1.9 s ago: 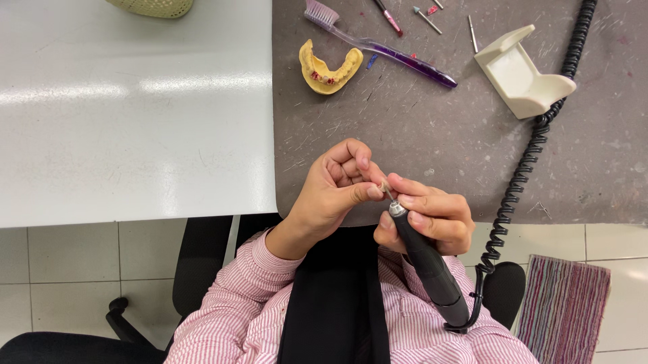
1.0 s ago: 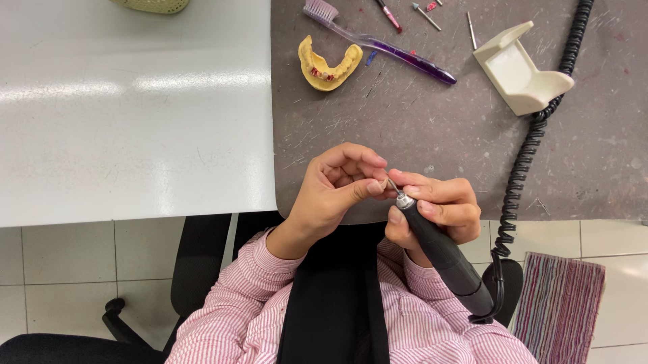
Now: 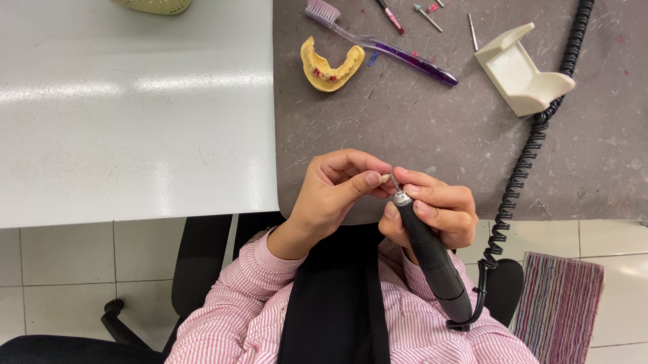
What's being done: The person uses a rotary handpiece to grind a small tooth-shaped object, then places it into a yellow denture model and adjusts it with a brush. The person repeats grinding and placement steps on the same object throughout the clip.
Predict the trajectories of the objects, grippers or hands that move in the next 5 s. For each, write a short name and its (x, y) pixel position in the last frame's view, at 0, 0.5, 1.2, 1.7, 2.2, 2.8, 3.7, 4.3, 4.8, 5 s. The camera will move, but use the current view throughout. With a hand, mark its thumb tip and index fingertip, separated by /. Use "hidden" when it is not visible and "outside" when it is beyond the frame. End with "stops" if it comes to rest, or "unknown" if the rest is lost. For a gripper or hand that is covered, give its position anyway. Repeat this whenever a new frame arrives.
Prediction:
black rotary handpiece with coiled cord: (432, 259) (427, 261) (431, 259) (434, 259) (450, 255) (441, 255) stops
left hand: (373, 176)/(384, 169) (376, 177)/(386, 170) (379, 177)/(383, 166) (379, 178)/(383, 164) (380, 180)/(383, 160) (382, 187)/(381, 170) (379, 179)/(382, 172) (382, 183)/(382, 173) stops
right hand: (388, 200)/(422, 205) (386, 202)/(419, 206) (384, 203)/(417, 207) (388, 200)/(422, 203) (400, 201)/(436, 198) (391, 205)/(427, 205) (390, 204)/(427, 206) (388, 202)/(422, 203) stops

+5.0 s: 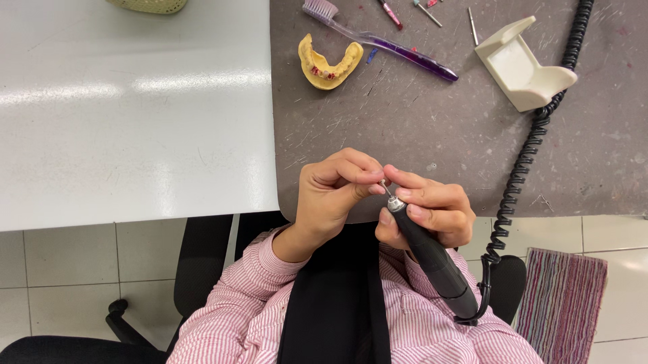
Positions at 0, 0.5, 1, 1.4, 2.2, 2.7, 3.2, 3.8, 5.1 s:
left hand: (376, 186)/(376, 180) (375, 186)/(377, 181) (373, 182)/(378, 178) (375, 183)/(379, 177) (375, 183)/(380, 177) (376, 183)/(378, 174) (378, 180)/(354, 116) (377, 179)/(359, 119) (378, 179)/(366, 124)

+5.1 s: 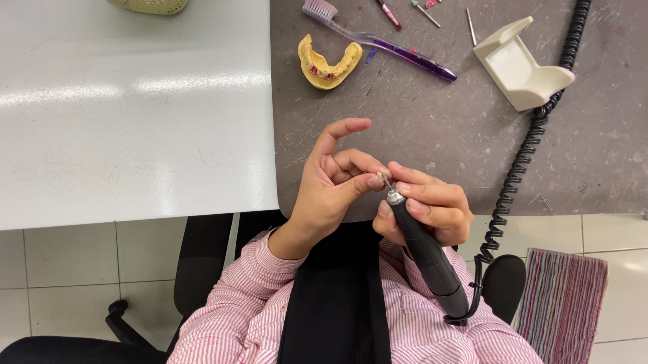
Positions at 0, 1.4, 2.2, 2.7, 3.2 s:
black rotary handpiece with coiled cord: (428, 255) (431, 253) outside (553, 16) (550, 28)
left hand: (377, 177)/(365, 122) (377, 172)/(366, 123) (376, 181)/(385, 171) (379, 181)/(383, 177) (377, 180)/(377, 174)
right hand: (384, 198)/(417, 201) (381, 194)/(414, 196) (538, 112)/(532, 147) (533, 70)/(588, 62) outside

